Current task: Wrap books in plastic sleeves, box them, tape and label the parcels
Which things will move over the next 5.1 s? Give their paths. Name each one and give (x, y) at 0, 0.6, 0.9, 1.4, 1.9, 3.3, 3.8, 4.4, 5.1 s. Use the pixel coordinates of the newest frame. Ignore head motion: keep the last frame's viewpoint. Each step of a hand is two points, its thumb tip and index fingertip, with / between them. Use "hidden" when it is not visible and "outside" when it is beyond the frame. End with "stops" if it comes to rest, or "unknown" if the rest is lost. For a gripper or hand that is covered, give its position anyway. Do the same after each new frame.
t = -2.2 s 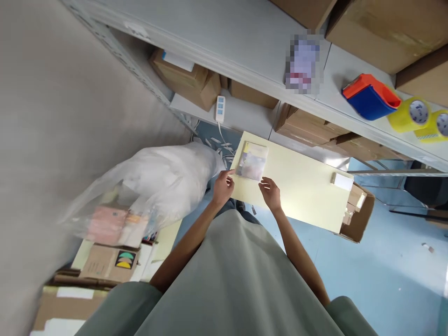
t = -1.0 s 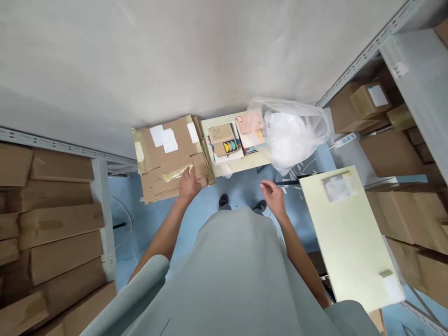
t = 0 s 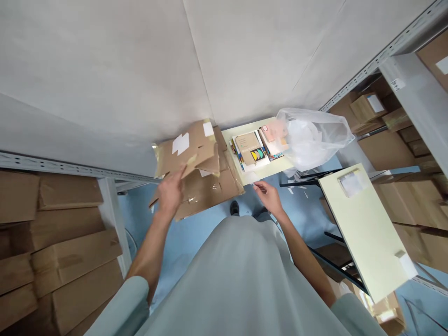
brown cardboard box with white labels: (186, 152) (206, 143) (271, 158) (346, 197) (399, 233) (419, 226) (417, 232) (424, 231) (421, 230)
left hand: (183, 181)/(187, 167) (183, 151)/(175, 146) (245, 153)/(236, 149) (332, 182)/(318, 168) (387, 210)/(376, 200) (417, 203)/(394, 200) (411, 217)/(393, 205) (403, 218)/(404, 208) (404, 214)/(408, 195)
right hand: (253, 186)/(252, 186) (292, 163)/(290, 157) (336, 188)/(327, 178) (381, 240)/(369, 233) (412, 278)/(404, 271) outside/(429, 243) outside/(433, 245) outside (447, 261)/(437, 256)

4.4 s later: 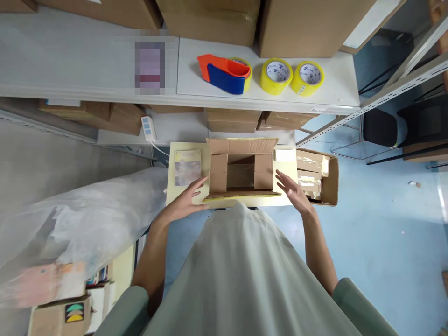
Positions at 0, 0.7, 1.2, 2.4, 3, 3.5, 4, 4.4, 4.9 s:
orange and blue tape dispenser: (225, 74) (225, 74) (225, 74) (225, 74) (225, 74) (225, 74) (225, 74) (222, 74) (211, 110)
left hand: (209, 202)/(209, 176) (220, 175)/(204, 151) (221, 171)/(210, 138) (218, 173)/(216, 165) (215, 169)/(215, 166) (214, 166)/(213, 166) (209, 156)/(209, 150) (194, 128)/(201, 122) (160, 142)/(166, 134)
right hand: (286, 189)/(276, 172) (271, 173)/(272, 164) (271, 176)/(268, 170) (273, 172)/(276, 160) (272, 166)/(273, 165) (268, 165)/(269, 165) (257, 133)/(260, 124) (222, 87)/(228, 69) (211, 122)/(224, 108)

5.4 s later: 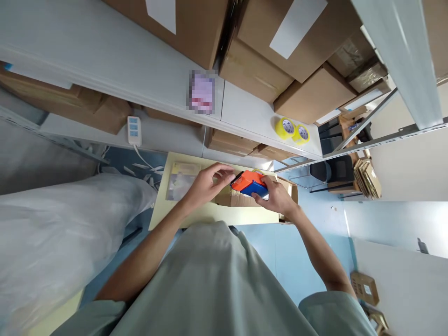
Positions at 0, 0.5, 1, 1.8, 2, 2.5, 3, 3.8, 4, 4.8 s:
brown cardboard box with white labels: (234, 196) (234, 196) (234, 196) (246, 191) (245, 192) (246, 190) (250, 190) stops
orange and blue tape dispenser: (251, 184) (250, 197) (268, 185) (249, 180) (249, 181) (253, 184) (267, 187) (260, 190) (263, 189) (300, 187)
left hand: (236, 175)/(234, 171) (232, 186)/(227, 191) (221, 186)/(218, 188) (229, 187)/(225, 186) (230, 195)/(225, 181) (235, 194)/(238, 180) (239, 194)/(240, 181) (236, 184)/(230, 184) (234, 184)/(230, 185) (235, 183)/(231, 188)
right hand: (251, 194)/(255, 180) (247, 200)/(259, 200) (261, 185)/(281, 190) (238, 178)/(262, 184) (239, 179)/(261, 184) (244, 184)/(263, 187) (258, 186)/(275, 190) (257, 191)/(260, 188) (259, 191)/(262, 187) (298, 187)/(300, 189)

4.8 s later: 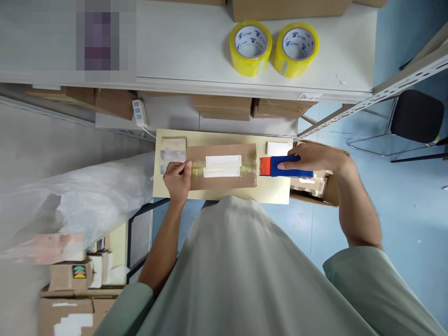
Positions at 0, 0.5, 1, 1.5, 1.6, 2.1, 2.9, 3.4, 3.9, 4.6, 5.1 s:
brown cardboard box with white labels: (222, 166) (226, 167) (226, 166) (227, 165) (227, 166) (224, 168) (218, 173) (218, 173) (218, 173) (223, 173) (211, 155)
orange and blue tape dispenser: (285, 166) (295, 166) (290, 170) (281, 169) (280, 169) (278, 179) (259, 135) (165, 54) (169, 52) stops
left hand: (189, 161)/(192, 166) (193, 162)/(196, 167) (193, 161)/(196, 165) (195, 162)/(197, 165) (194, 162)/(197, 165) (192, 159)/(195, 161) (168, 141)/(178, 132) (118, 109)/(132, 95) (181, 166)/(187, 162) (196, 167)/(196, 173) (181, 184)/(186, 178)
right hand: (276, 167)/(293, 169) (288, 168)/(300, 171) (284, 171)/(294, 172) (278, 169)/(290, 170) (276, 171)/(288, 170) (274, 179)/(287, 181) (256, 144)/(272, 137) (179, 71)/(181, 56) (225, 141)/(239, 124) (251, 172)/(257, 167) (243, 187)/(245, 180)

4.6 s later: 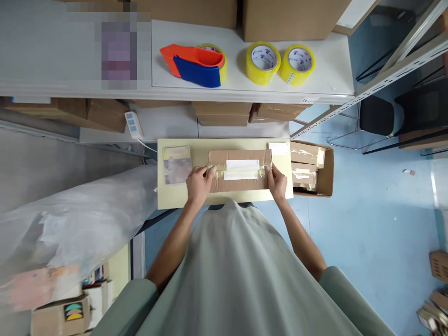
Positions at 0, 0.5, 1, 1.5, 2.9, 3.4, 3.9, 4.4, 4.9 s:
brown cardboard box with white labels: (240, 171) (227, 155) (230, 170) (231, 159) (230, 177) (230, 177) (232, 172) (235, 169) (235, 169)
left hand: (214, 168)/(211, 175) (199, 187)/(200, 182) (201, 179)/(203, 175) (192, 162)/(201, 166) (205, 187)/(200, 177) (209, 193)/(201, 172) (212, 192)/(204, 169) (173, 173)/(166, 169) (180, 168)/(169, 170)
right hand: (267, 166)/(267, 163) (260, 182)/(258, 176) (259, 172)/(258, 173) (268, 159)/(261, 163) (254, 184)/(259, 173) (259, 151)/(258, 157) (253, 144)/(257, 153) (253, 150)/(263, 150) (235, 158)/(242, 157)

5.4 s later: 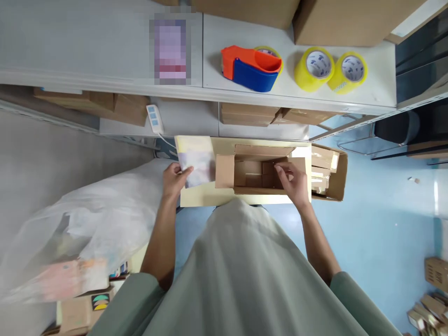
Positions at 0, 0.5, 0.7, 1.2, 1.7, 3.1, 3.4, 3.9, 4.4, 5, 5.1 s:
brown cardboard box with white labels: (260, 171) (260, 171) (260, 171) (260, 171) (260, 171) (265, 181) (264, 175) (265, 175) (263, 171) (260, 171) (260, 172)
book in a plastic sleeve: (196, 160) (246, 148) (282, 159) (294, 182) (283, 169) (259, 176) (264, 175) (264, 175) (264, 175) hidden hidden
left hand: (192, 168)/(185, 169) (242, 169)/(222, 165) (270, 180)/(250, 173) (290, 191)/(283, 148) (275, 176)/(288, 156) (232, 177)/(231, 167) (232, 186)/(220, 170) (239, 192)/(233, 174) (256, 197)/(248, 181) (240, 173)/(236, 157) (238, 173)/(238, 161)
right hand: (277, 166)/(275, 167) (274, 178)/(268, 152) (293, 176)/(280, 164) (302, 185)/(295, 177) (294, 171)/(281, 165) (267, 180)/(260, 172) (299, 182)/(300, 174) (289, 152)/(300, 141) (286, 140)/(284, 143) (283, 165)/(285, 157) (284, 170)/(285, 162)

